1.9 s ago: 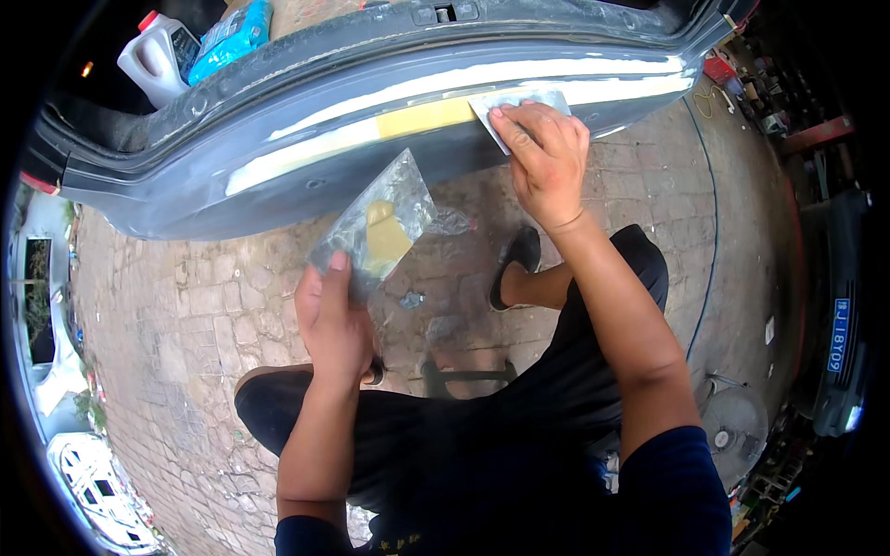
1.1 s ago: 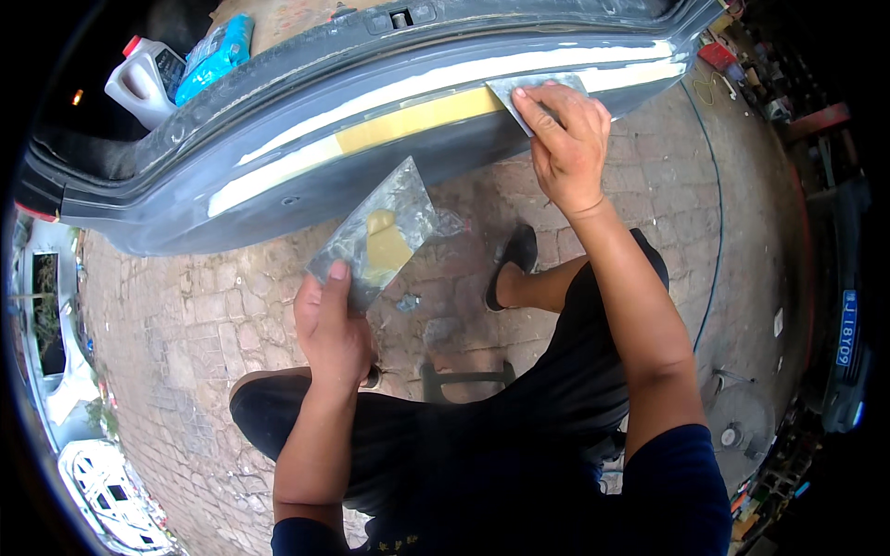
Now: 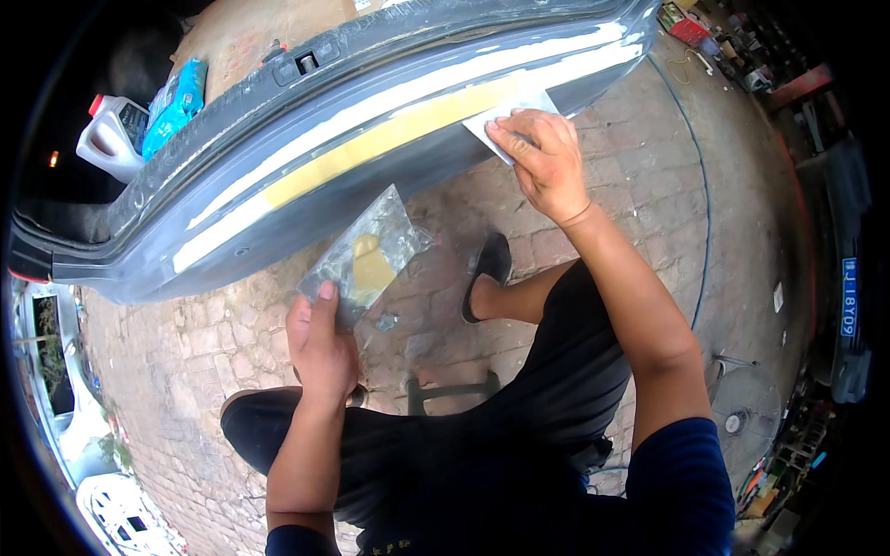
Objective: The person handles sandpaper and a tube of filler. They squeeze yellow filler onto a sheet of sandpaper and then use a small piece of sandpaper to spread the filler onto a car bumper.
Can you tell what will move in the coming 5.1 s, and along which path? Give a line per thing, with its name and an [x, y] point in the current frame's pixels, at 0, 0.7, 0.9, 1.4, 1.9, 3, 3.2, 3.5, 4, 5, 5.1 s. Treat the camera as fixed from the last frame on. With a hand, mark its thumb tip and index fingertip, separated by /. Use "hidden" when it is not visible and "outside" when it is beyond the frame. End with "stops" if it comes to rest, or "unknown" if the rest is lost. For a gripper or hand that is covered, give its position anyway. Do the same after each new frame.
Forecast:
large scraper plate with yellow filler: [362, 259] [383, 257] [382, 274] [378, 307] [392, 298] [423, 282] [424, 280] [469, 319] [341, 347] [378, 305] [382, 304]
small gray spreader sheet: [510, 122] [559, 87] [551, 95] [575, 84] [589, 78] [616, 71] [605, 105] [607, 225] [537, 290] [236, 190] [223, 187]
left hand: [324, 286]/[342, 265] [341, 285]/[358, 265] [336, 305]/[349, 278] [341, 338]/[349, 313] [355, 326]/[360, 301] [387, 305]/[390, 284] [385, 306]/[389, 285] [418, 331]/[430, 314] [299, 381]/[318, 343] [355, 311]/[368, 314] [365, 307]/[377, 313]
right hand: [516, 146]/[494, 127] [561, 109]/[545, 87] [552, 119]/[536, 97] [576, 105]/[563, 85] [590, 98]/[579, 77] [616, 87]/[606, 65] [610, 121]/[599, 105] [626, 222]/[611, 209] [554, 301]/[530, 282] [256, 198]/[224, 193] [238, 192]/[214, 187]

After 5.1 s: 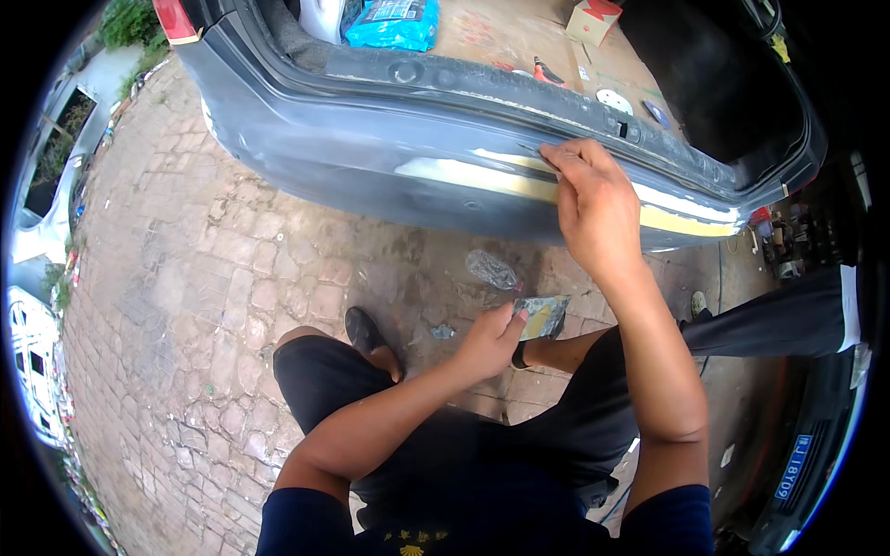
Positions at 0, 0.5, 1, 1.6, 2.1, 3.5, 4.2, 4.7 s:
large scraper plate with yellow filler: [537, 317] [547, 311] [551, 316] [542, 310] hidden [555, 317] stops
small gray spreader sheet: [559, 163] [499, 152] [503, 151] [496, 175] [466, 188] [553, 178] [579, 205] [613, 198]
left hand: [526, 313]/[520, 322] [539, 305]/[528, 320] [538, 312]/[534, 321] [543, 313]/[543, 315] [542, 308]/[542, 313] [546, 312]/[536, 325] [548, 312]/[544, 318] [551, 313]/[547, 321]
right hand: [569, 177]/[551, 155] [519, 169]/[507, 151] [526, 164]/[513, 147] [512, 185]/[499, 163] [487, 192]/[479, 179] [573, 195]/[563, 172] [604, 220]/[594, 193] [628, 218]/[621, 191]

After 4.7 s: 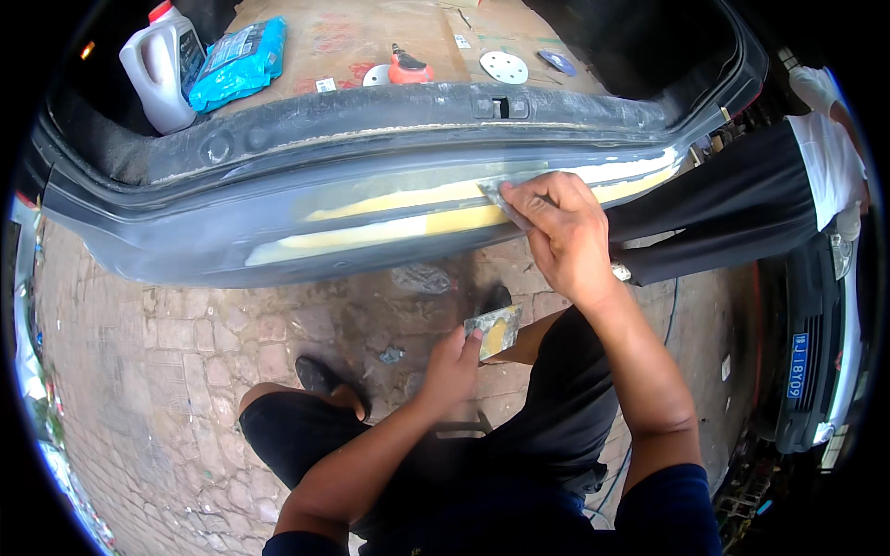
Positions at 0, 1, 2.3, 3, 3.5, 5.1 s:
small gray spreader sheet: [506, 199] [556, 209] [604, 182] [618, 173] [612, 192] [634, 212]
right hand: [532, 216]/[514, 188] [581, 221]/[566, 194] [617, 203]/[606, 180] [632, 190]/[621, 167] [620, 213]/[614, 190] [644, 224]/[638, 206]

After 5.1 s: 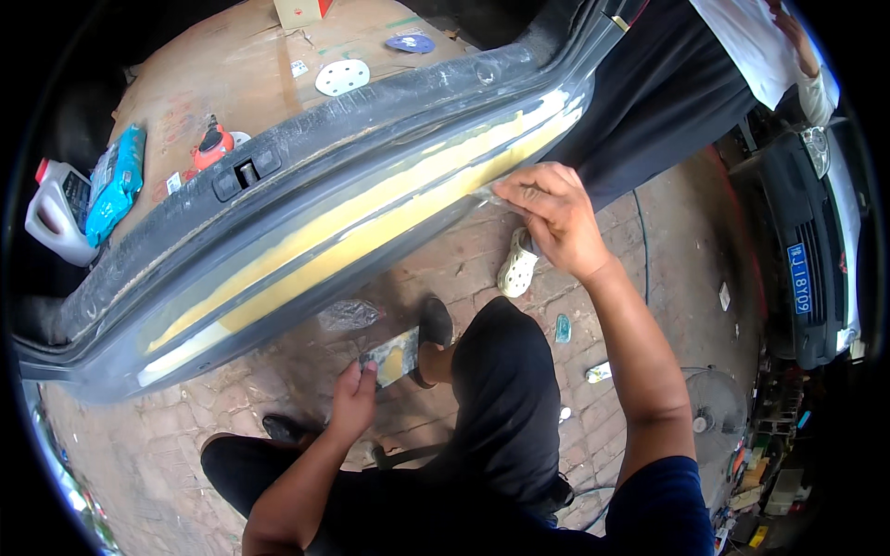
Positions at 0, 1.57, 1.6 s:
large scraper plate with yellow filler: [391, 359] [407, 475] [399, 468]
small gray spreader sheet: [501, 199] [455, 477] [452, 474]
left hand: [373, 365]/[380, 372] [374, 516]/[394, 477] [367, 509]/[387, 471]
right hand: [524, 208]/[502, 190] [459, 489]/[448, 496] [454, 487]/[442, 493]

